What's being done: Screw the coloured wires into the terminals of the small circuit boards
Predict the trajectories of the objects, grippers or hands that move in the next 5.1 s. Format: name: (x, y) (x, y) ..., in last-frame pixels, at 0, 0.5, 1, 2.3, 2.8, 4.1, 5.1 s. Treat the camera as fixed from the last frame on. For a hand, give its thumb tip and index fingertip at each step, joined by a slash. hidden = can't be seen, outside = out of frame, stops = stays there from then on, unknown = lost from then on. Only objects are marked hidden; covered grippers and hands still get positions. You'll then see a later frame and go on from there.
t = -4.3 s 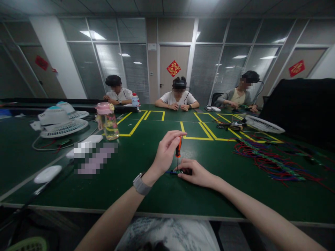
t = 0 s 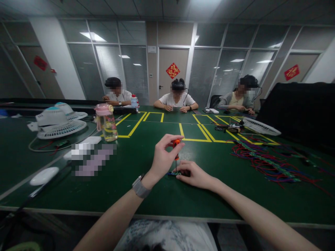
left hand: (183, 143)/(184, 138) (185, 146)/(186, 139) (184, 144)/(186, 138) (178, 141)/(185, 136) (180, 142)/(184, 137) (174, 138)/(181, 131) (183, 144)/(185, 137)

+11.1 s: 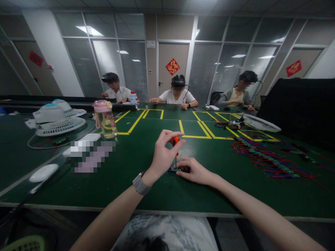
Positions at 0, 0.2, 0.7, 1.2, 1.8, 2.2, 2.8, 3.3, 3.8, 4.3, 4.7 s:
left hand: (182, 140)/(184, 134) (179, 137)/(184, 129) (177, 137)/(184, 129) (177, 137)/(183, 129) (183, 141)/(184, 133) (180, 138)/(183, 133) (177, 136)/(181, 131) (177, 136)/(183, 131) (178, 137)/(184, 129) (179, 138)/(182, 131) (176, 136)/(182, 129)

